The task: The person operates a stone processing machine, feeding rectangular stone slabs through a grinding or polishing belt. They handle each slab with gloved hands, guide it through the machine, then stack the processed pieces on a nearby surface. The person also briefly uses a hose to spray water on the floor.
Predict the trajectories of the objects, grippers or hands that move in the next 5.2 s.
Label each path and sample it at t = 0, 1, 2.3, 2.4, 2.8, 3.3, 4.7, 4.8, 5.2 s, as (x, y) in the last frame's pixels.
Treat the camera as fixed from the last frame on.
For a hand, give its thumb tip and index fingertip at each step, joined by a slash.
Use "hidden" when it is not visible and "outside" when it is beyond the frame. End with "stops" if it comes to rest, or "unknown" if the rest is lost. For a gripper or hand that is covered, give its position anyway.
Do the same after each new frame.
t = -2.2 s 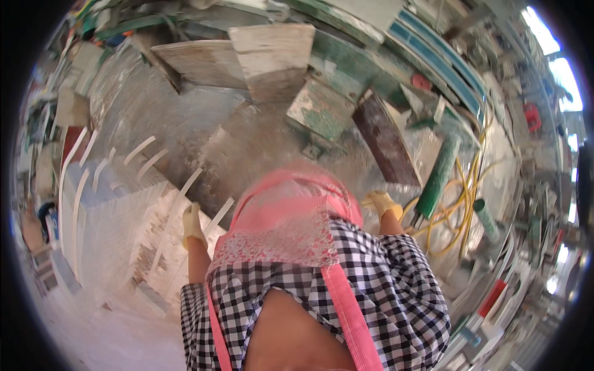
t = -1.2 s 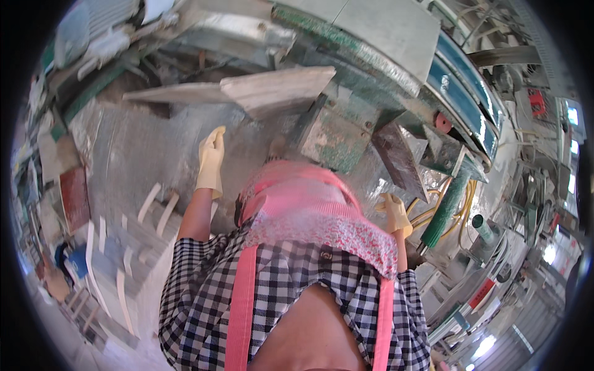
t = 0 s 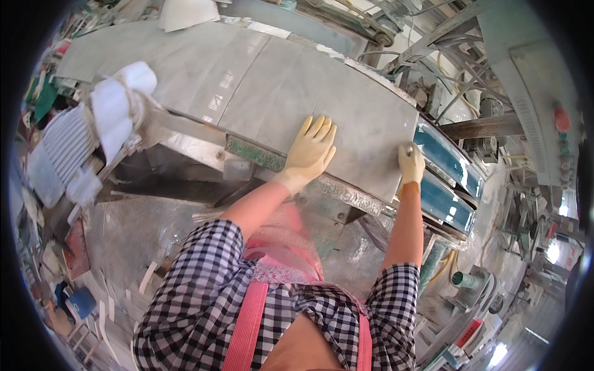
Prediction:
stack of grey marble tiles: (394, 148) (398, 141) (374, 129) (372, 126) (370, 135) (352, 117) (351, 120) stops
grey marble tile: hidden hidden hidden (337, 115) (329, 125) (337, 120) hidden hidden hidden
left hand: (333, 148)/(332, 126) (372, 142)/(368, 111) (364, 119)/(355, 95) (350, 124)/(348, 89) (348, 116)/(340, 86) (337, 100)/(335, 102) (287, 94)/(274, 65) (286, 97)/(269, 64) (274, 72)/(271, 73)
right hand: (402, 144)/(409, 143) (392, 158)/(395, 152) (366, 150)/(381, 140) (360, 155)/(378, 144) (362, 160)/(375, 154) (348, 136)/(367, 123) (350, 138)/(369, 131) stops

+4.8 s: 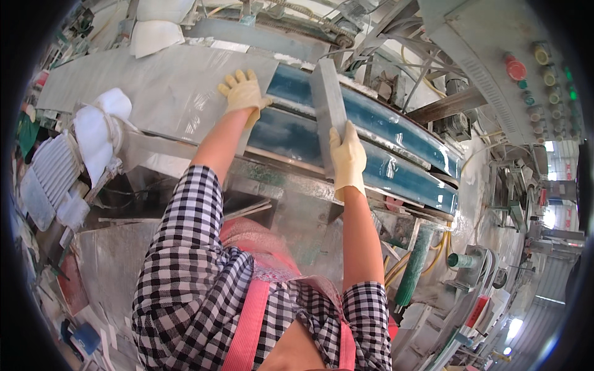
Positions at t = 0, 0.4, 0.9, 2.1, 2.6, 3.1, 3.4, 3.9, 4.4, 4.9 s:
stack of grey marble tiles: (329, 111) (331, 111) (331, 112) (343, 109) (346, 116) (328, 127) (330, 126) (334, 124) (316, 125) (328, 122)
grey marble tile: (249, 102) (239, 97) (314, 106) hidden hidden hidden hidden hidden hidden hidden
grey marble tile: hidden hidden (222, 91) (326, 113) hidden hidden hidden hidden hidden hidden
left hand: (265, 100)/(247, 71) (253, 77)/(250, 80) (302, 84)/(304, 83) (325, 99)/(329, 101) (350, 80)/(359, 78) (300, 130)/(314, 99) (273, 125)/(275, 87) (289, 124)/(285, 85) (269, 123)/(269, 98) (279, 120)/(283, 102)
right hand: (332, 128)/(349, 121) (333, 128)/(349, 121) (329, 131)/(354, 120) (337, 129)/(367, 119) (341, 137)/(364, 127) (349, 150)/(351, 115) (372, 159)/(395, 136) (366, 153)/(378, 138) (345, 155)/(357, 134) (357, 158)/(372, 144)

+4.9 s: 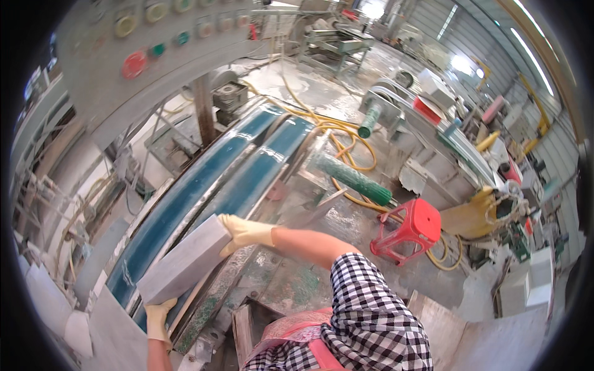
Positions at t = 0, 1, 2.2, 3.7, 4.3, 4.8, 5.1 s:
stack of grey marble tiles: (186, 262) outside hidden hidden hidden hidden hidden
left hand: (176, 300)/(162, 287) outside unknown
right hand: (222, 254)/(214, 231) outside unknown

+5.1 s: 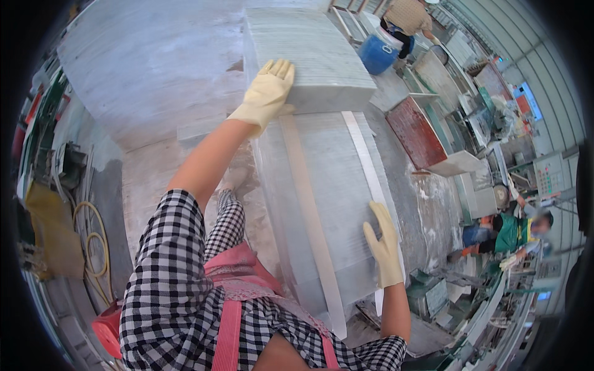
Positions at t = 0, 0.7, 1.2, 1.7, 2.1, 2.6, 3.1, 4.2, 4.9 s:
stack of grey marble tiles: (325, 96) (326, 108) (329, 112) (326, 107) stops
left hand: (292, 103)/(293, 63) (293, 115)/(302, 77) (295, 128)/(257, 103) (286, 119)/(262, 96) (230, 149)/(225, 128) (223, 81)/(237, 81) (227, 72)/(232, 72) (259, 94)/(255, 87) (197, 136)/(195, 138)
right hand: (368, 220)/(374, 201) (373, 107)/(370, 82) (392, 108)/(381, 105) (362, 118)/(378, 104) (339, 243)/(341, 219) (335, 255)/(336, 229) (334, 259)/(335, 233) (334, 256)/(334, 231) (331, 251)/(334, 227)

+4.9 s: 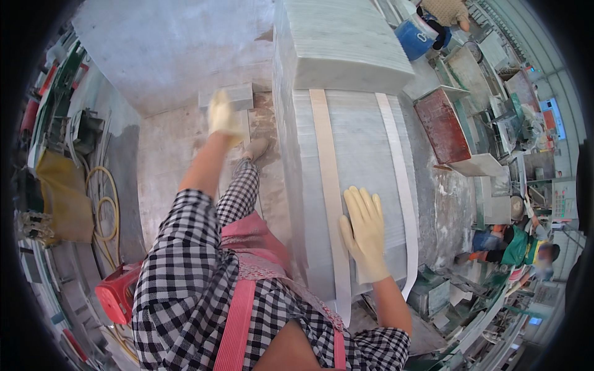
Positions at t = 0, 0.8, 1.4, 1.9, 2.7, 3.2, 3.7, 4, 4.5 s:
left hand: (222, 94)/(219, 98) (171, 224)/(169, 219) (173, 252)/(173, 248) (184, 248)/(186, 245) (286, 278)/(287, 256) (327, 235)/(316, 227) (327, 232)/(314, 223) (321, 208)/(313, 200) (318, 285)/(317, 279)
right hand: (345, 221)/(351, 196) (341, 199)/(348, 178) (364, 249)/(375, 234) (252, 360)/(252, 360) outside/(250, 369) outside outside outside outside

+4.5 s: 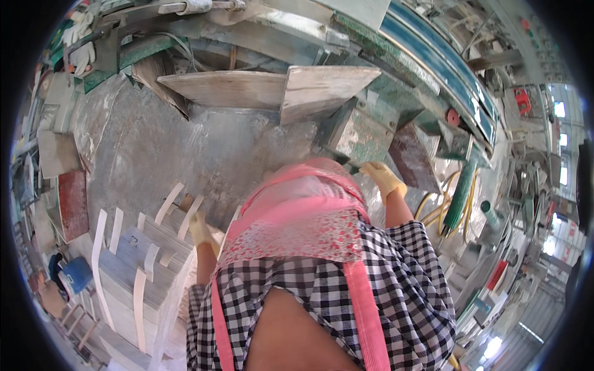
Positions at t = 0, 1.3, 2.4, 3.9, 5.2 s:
small stack of grey marble tiles: hidden (379, 8) (379, 11) (398, 1) outside
left hand: (199, 210)/(200, 208) (304, 43)/(306, 53) (333, 1)/outside outside outside
right hand: (367, 166)/(364, 167) (414, 171)/(404, 175) (383, 16)/(391, 23) (391, 27)/(392, 24) (386, 18)/(391, 18)

